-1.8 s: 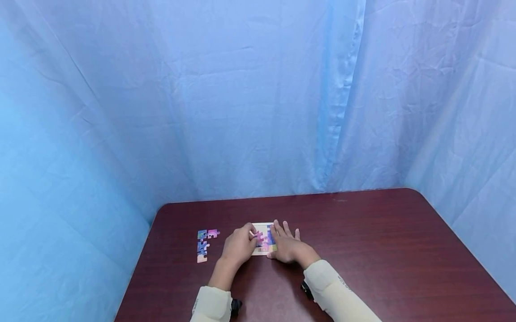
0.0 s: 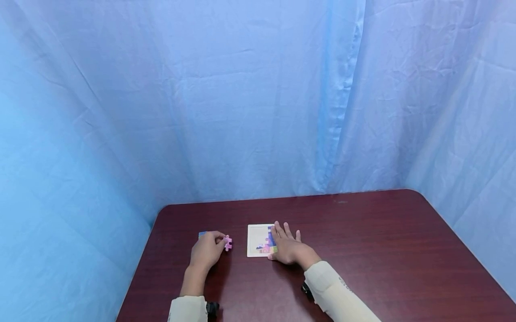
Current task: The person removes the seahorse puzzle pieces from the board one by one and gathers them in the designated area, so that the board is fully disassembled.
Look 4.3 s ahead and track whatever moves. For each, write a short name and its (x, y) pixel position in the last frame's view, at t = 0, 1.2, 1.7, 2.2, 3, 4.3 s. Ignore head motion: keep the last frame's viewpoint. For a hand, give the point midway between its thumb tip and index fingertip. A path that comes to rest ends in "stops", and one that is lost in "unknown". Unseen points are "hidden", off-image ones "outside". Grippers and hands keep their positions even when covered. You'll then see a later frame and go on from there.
pink center puzzle piece: (227, 242) (214, 247) stops
left hand: (231, 237) (217, 242) (215, 243) (221, 242) (249, 246) unknown

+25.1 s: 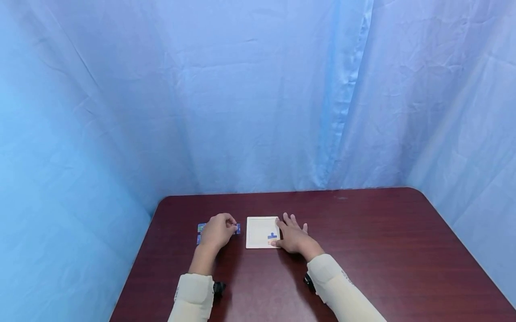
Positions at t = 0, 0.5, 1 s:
blue edge puzzle piece with pink tab: (237, 229) (225, 232) hidden
left hand: (241, 226) (229, 227) unknown

